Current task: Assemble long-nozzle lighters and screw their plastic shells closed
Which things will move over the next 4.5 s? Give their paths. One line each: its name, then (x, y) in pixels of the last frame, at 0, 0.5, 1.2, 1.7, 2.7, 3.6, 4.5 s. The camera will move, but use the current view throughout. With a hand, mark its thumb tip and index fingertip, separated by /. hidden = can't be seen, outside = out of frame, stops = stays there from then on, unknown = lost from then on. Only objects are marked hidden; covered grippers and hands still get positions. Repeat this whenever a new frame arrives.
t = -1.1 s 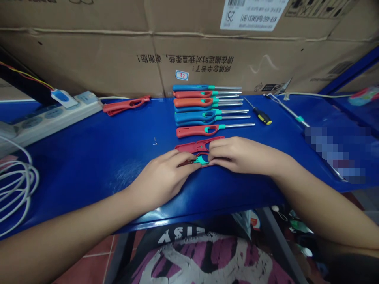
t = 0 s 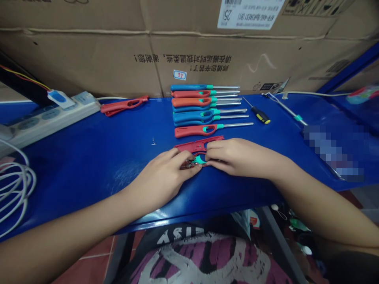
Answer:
red plastic shell half: (197, 145) (196, 146) (194, 157) (194, 162) stops
left hand: (189, 173)/(202, 166) (192, 172)/(202, 167) (186, 167)/(188, 156) (185, 172)/(184, 164) (186, 171)/(186, 163) stops
right hand: (210, 163)/(210, 165) (216, 150)/(213, 151) (205, 165)/(200, 150) (204, 169)/(199, 158) (205, 171)/(201, 157) (205, 170)/(201, 157) (207, 169)/(201, 157)

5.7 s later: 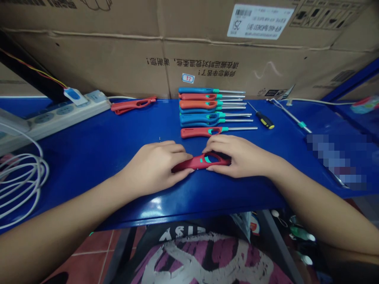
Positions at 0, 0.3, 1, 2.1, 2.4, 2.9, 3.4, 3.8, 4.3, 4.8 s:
red long-nozzle lighter: (201, 164) (202, 164) (202, 164) (202, 154) (204, 147) (203, 143) (204, 149) (201, 158) (203, 148) (194, 141)
red plastic shell half: (198, 162) (199, 162) (199, 161) (200, 152) (201, 145) (201, 141) (201, 147) (198, 158) (201, 148) (192, 142)
left hand: (192, 169)/(190, 163) (193, 170)/(191, 162) (188, 169)/(189, 163) (193, 160)/(192, 154) (193, 157)/(194, 145) (189, 151)/(192, 142) (194, 159)/(194, 142) (197, 167)/(197, 157) (192, 159)/(197, 150) (186, 151)/(190, 143)
right hand: (210, 168)/(205, 157) (211, 168)/(206, 156) (209, 168)/(205, 157) (212, 159)/(208, 155) (220, 152)/(214, 148) (223, 147)/(218, 141) (218, 146)/(218, 151) (211, 161)/(202, 157) (219, 148)/(210, 146) (233, 134)/(230, 125)

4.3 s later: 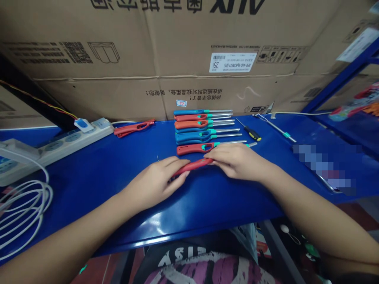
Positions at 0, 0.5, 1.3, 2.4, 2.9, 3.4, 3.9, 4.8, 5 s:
red long-nozzle lighter: (197, 164) (190, 158) (192, 165) (201, 173) (208, 173) (206, 175) (206, 175) (211, 172) (211, 172)
red plastic shell half: (195, 164) (188, 159) (189, 165) (198, 173) (204, 174) (202, 175) (203, 175) (208, 172) (208, 172)
black and yellow screwdriver: (252, 133) (252, 133) (252, 133) (239, 142) (269, 116) (185, 143) (189, 138) (216, 132) (216, 132)
small metal screw: hidden hidden hidden hidden (156, 158) (154, 159) (152, 152) (187, 166) (187, 166)
left hand: (188, 175)/(192, 166) (182, 168)/(186, 160) (194, 168)/(186, 185) (188, 181)/(193, 166) (186, 186)/(195, 174) (188, 185)/(196, 176) (192, 186)/(198, 175) (189, 171)/(190, 167) (188, 170)/(189, 170)
right hand: (211, 163)/(204, 162) (224, 149)/(221, 141) (212, 161)/(207, 156) (228, 152)/(230, 149) (262, 119)/(257, 117) (178, 141)/(176, 142) (183, 134)/(180, 135) (221, 104)/(214, 124) (220, 105)/(212, 125)

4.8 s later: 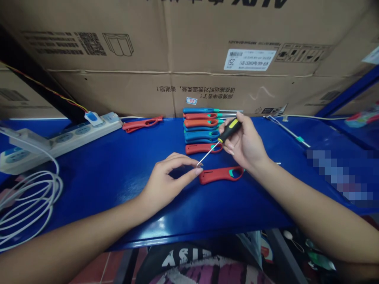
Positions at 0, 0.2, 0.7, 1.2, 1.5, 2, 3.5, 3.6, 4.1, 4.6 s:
black and yellow screwdriver: (228, 132) (228, 132) (231, 137) (233, 136) (231, 139) (221, 155) (232, 147) (233, 147) (233, 147) (228, 146)
small metal screw: (197, 166) (197, 166) (200, 173) (202, 174) (202, 175) (204, 189) (204, 174) stops
left hand: (201, 171)/(201, 167) (199, 170)/(200, 170) (203, 176)/(203, 177) (204, 177)/(206, 177) (204, 180)/(206, 180) (206, 194)/(203, 195) (205, 186)/(208, 173) (205, 185)/(206, 173) stops
right hand: (240, 103)/(229, 123) (239, 103)/(227, 124) (243, 107)/(231, 128) (239, 108)/(233, 129) (234, 114)/(229, 129) (208, 173)/(201, 135) (216, 159)/(212, 132) (216, 158)/(213, 130) (215, 159)/(212, 129) (213, 161)/(205, 128)

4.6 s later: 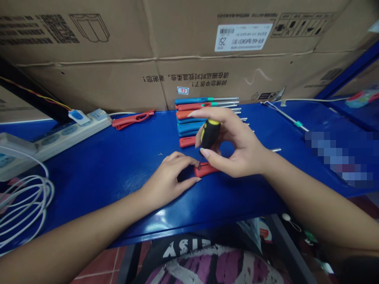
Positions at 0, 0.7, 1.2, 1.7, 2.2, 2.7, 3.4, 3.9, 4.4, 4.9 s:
right hand: (205, 154)/(192, 118) (203, 153)/(186, 112) (199, 155)/(189, 122) (210, 141)/(190, 116) (211, 139)/(194, 116) (207, 143)/(191, 117) (208, 142)/(192, 118) (210, 137)/(193, 118) (209, 141)/(188, 120) (207, 143)/(190, 120)

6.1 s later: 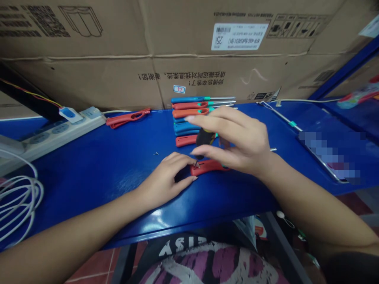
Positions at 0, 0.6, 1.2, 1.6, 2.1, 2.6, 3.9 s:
red long-nozzle lighter: (214, 166) (212, 166) (210, 167) (205, 169) (209, 163) (204, 118) (193, 97)
red plastic shell half: (211, 166) (210, 166) (207, 168) (203, 168) (205, 164) (200, 118) (190, 97)
black and yellow screwdriver: (204, 140) (202, 143) (206, 146) (200, 145) (295, 61) (273, 103) (258, 122)
left hand: (196, 177)/(198, 168) (196, 176)/(199, 167) (196, 177)/(198, 167) (195, 176)/(197, 169) (191, 179)/(198, 162) (191, 124)/(190, 124) (137, 111)/(137, 100)
right hand: (200, 146)/(184, 122) (200, 149)/(182, 129) (195, 148)/(187, 142) (192, 151)/(177, 140) (276, 68)/(279, 59) (267, 105)/(264, 102) (265, 104)/(259, 101)

